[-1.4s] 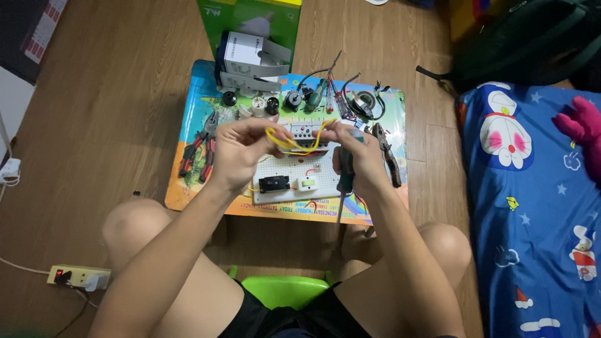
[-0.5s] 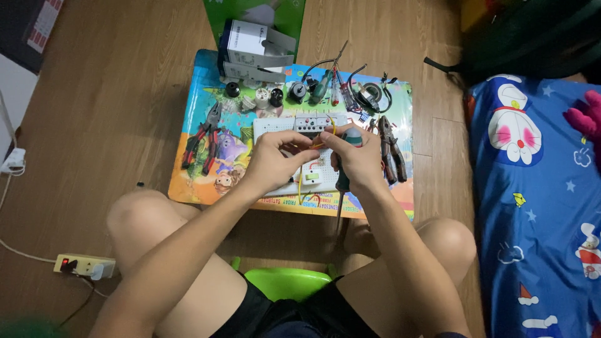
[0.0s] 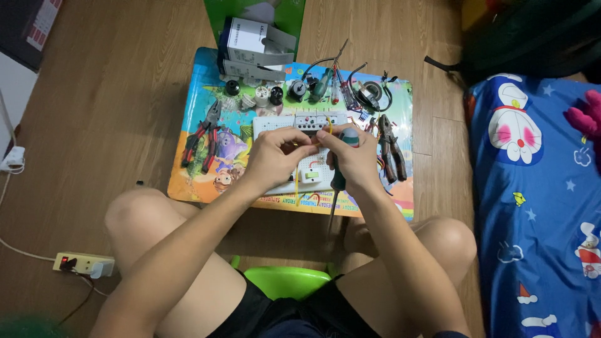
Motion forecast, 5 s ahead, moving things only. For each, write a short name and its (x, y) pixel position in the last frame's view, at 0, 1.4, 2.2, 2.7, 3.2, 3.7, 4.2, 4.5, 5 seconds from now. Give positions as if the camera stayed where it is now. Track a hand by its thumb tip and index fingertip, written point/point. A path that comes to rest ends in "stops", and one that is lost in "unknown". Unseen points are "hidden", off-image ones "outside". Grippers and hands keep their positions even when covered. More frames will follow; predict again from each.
green-handled screwdriver: (339, 180) (345, 150) (301, 96) (304, 99) (295, 104) (292, 104) (299, 100) (303, 103) (306, 100)
yellow wire: (305, 150) (289, 145) (285, 143) (262, 121) (261, 119) (270, 132) (277, 144) (287, 144) (297, 144)
left hand: (313, 149)/(314, 148) (280, 149)/(279, 152) (259, 160)/(269, 159) (260, 127)/(265, 128) (251, 127)/(253, 127) (255, 148)/(258, 152) (253, 138)/(286, 103) (261, 135)/(287, 134) (273, 137)/(300, 107)
right hand: (318, 133)/(322, 131) (358, 126)/(366, 98) (311, 75)/(325, 45) (311, 86)/(330, 55) (301, 89)/(315, 60) (295, 86)/(318, 55) (314, 79)/(315, 56) (313, 85)/(317, 60) (333, 84)/(319, 57)

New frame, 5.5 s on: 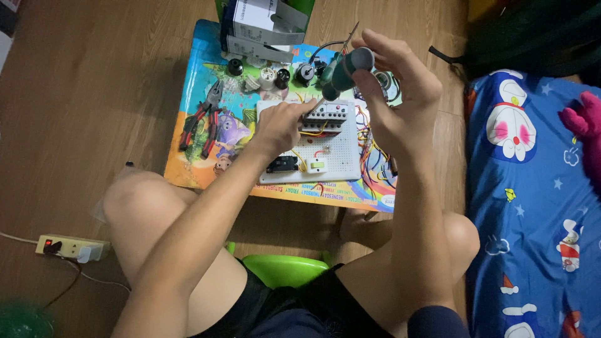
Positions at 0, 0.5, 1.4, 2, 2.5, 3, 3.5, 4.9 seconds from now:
left hand: (296, 125)/(318, 104) (292, 123)/(318, 104) (292, 124)/(317, 104) (293, 123)/(317, 101) (288, 124)/(317, 101) (267, 132)/(278, 135) (275, 143)/(285, 144) (295, 134)/(294, 140)
right hand: (359, 71)/(364, 35) (350, 66)/(361, 43) (349, 68)/(356, 40) (341, 74)/(344, 49) (357, 70)/(345, 44) (351, 68)/(355, 49) (356, 74)/(351, 47) (356, 74)/(356, 37)

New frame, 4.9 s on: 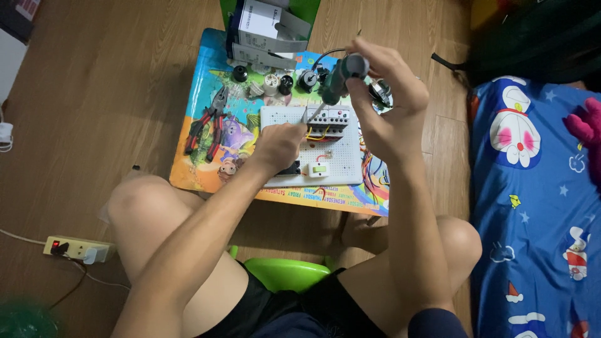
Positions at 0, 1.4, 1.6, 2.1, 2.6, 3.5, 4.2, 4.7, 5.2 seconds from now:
left hand: (297, 138)/(296, 144) (302, 135)/(300, 144) (311, 134)/(301, 143) stops
right hand: (354, 80)/(353, 45) (351, 83)/(345, 56) (350, 83)/(345, 55) (337, 83)/(345, 59) (351, 86)/(341, 57) (343, 74)/(353, 50) (343, 79)/(349, 58) (345, 88)/(347, 61) (341, 85)/(343, 49)

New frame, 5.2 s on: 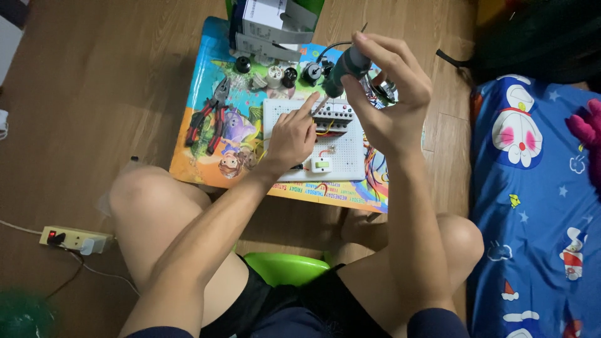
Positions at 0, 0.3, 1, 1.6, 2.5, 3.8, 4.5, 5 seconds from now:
right hand: (351, 78)/(355, 40) (336, 64)/(365, 41) (340, 76)/(352, 45) (363, 76)/(367, 44) (335, 66)/(360, 48) (352, 74)/(362, 39) (327, 72)/(358, 44) (345, 82)/(356, 51)

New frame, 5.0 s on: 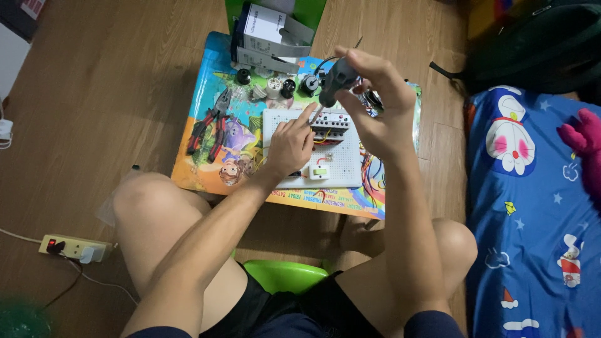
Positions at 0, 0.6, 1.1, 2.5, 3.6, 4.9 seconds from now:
right hand: (339, 91)/(348, 62) (324, 77)/(354, 60) (346, 84)/(347, 56) (332, 84)/(346, 55) (341, 83)/(343, 63) (343, 80)/(351, 51)

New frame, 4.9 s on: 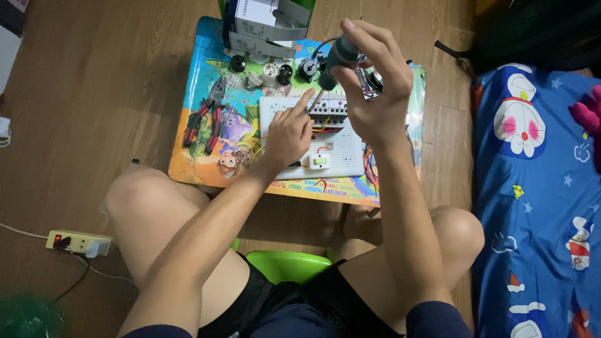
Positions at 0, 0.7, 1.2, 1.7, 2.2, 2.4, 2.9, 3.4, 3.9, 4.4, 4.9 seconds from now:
right hand: (338, 62)/(345, 28) (317, 58)/(349, 33) (333, 70)/(338, 27) (334, 65)/(339, 27) (317, 57)/(345, 29) (317, 56)/(356, 28) (341, 63)/(347, 27) (319, 54)/(349, 27) (345, 69)/(349, 16) (336, 63)/(351, 24) (330, 56)/(354, 28)

